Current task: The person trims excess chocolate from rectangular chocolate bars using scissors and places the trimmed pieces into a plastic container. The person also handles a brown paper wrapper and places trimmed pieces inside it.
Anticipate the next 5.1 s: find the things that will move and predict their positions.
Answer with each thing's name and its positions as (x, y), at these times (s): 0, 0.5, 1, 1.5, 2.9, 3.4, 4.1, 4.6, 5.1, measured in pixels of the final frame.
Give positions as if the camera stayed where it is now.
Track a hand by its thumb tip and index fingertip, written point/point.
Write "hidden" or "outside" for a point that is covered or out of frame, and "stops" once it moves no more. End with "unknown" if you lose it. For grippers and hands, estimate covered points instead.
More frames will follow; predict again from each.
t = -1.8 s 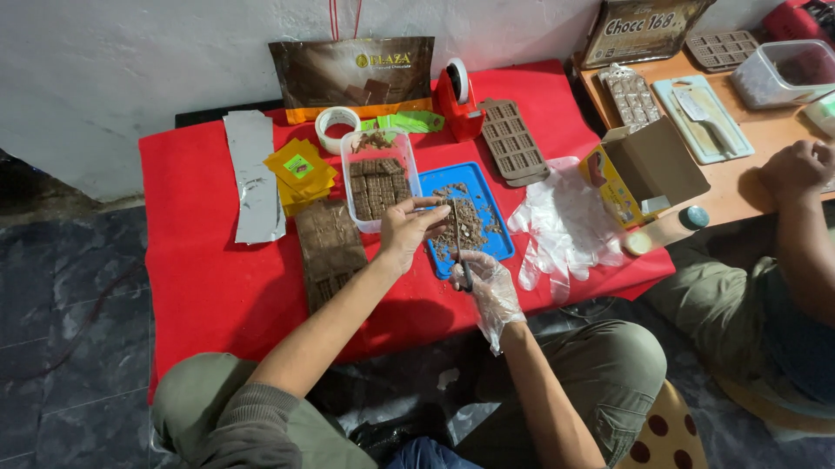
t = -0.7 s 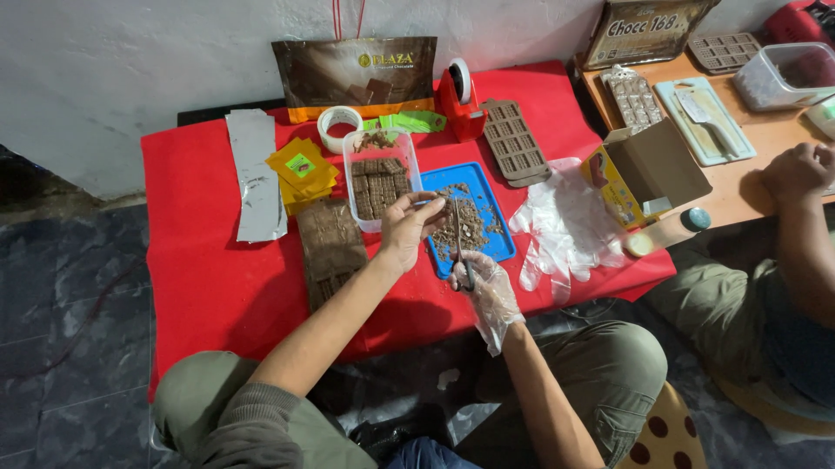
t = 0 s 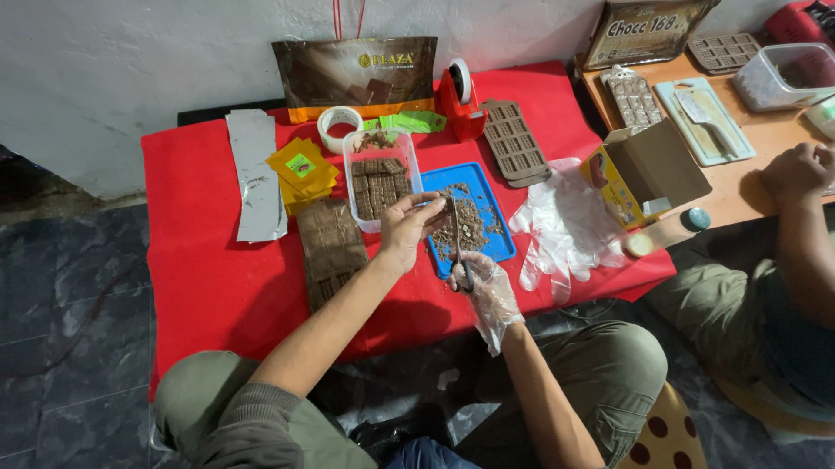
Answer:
small chocolate bar: (438, 214) (439, 217) (430, 220) (412, 237) (392, 190) hidden hidden hidden hidden
left hand: (443, 200)/(435, 195) (446, 203)/(437, 197) (438, 206)/(433, 196) (422, 229)/(414, 219) (331, 220)/(325, 213) (325, 243)/(292, 221) (323, 251)/(292, 228) (328, 271)/(288, 246) (327, 291)/(295, 272)
right hand: (453, 268)/(457, 254) (454, 267)/(458, 252) (464, 264)/(468, 249) (472, 261)/(474, 247) (388, 193)/(400, 185) (372, 188)/(374, 179) (374, 184)/(379, 170) (355, 220)/(353, 219) (358, 267)/(365, 262)

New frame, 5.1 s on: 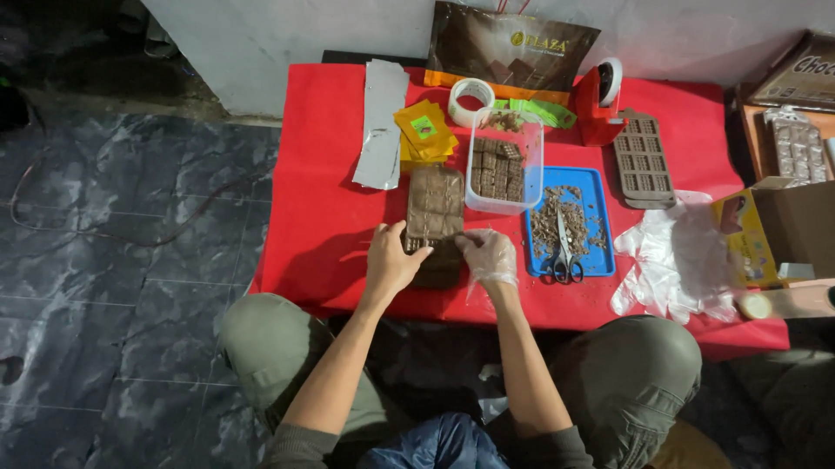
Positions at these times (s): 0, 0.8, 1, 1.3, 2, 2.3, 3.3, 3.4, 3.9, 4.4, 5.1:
left hand: (429, 252)/(402, 225) (418, 230)/(403, 211) (425, 232)/(412, 213) (424, 230)/(415, 213) (420, 217)/(416, 216) (420, 218)/(420, 217) (419, 221)/(420, 219) (420, 221)/(421, 218) (422, 217)/(422, 212) (424, 218)/(425, 212) (426, 227)/(427, 220)
right hand: (457, 238)/(463, 235) (453, 239)/(458, 231) (454, 240)/(461, 231) (453, 237)/(460, 227) (448, 226)/(456, 221) (449, 227)/(455, 223) (450, 227)/(457, 220) (450, 226)/(456, 219) (463, 219)/(478, 212) (433, 221)/(448, 205) (429, 223)/(445, 207)

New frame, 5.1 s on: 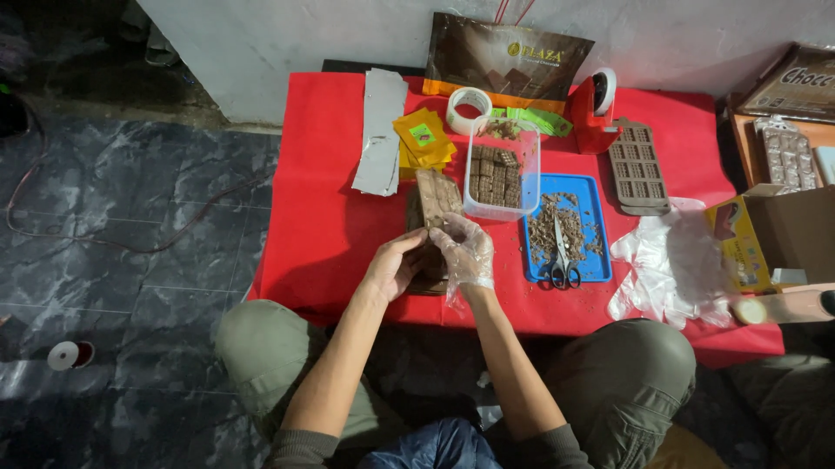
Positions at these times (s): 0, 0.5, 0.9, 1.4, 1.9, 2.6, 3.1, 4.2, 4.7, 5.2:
small chocolate bar: hidden hidden hidden hidden (524, 208) (560, 231) (532, 227) (553, 215) stops
left hand: (426, 234)/(427, 227) (432, 235)/(429, 227) (433, 236)/(429, 228) (414, 235)/(412, 221) (424, 228)/(410, 214) (558, 231)/(559, 217) (546, 221)/(548, 211) (567, 213)/(564, 196) (566, 210)/(561, 192) (559, 210)/(555, 194)
right hand: (429, 230)/(444, 214) (430, 228)/(446, 215) (434, 225)/(447, 215) (444, 224)/(455, 213) (525, 213)/(532, 203) (576, 239)/(571, 230) (567, 271)/(575, 258) (561, 270)/(568, 254) (548, 271)/(555, 258) (553, 271)/(557, 256)

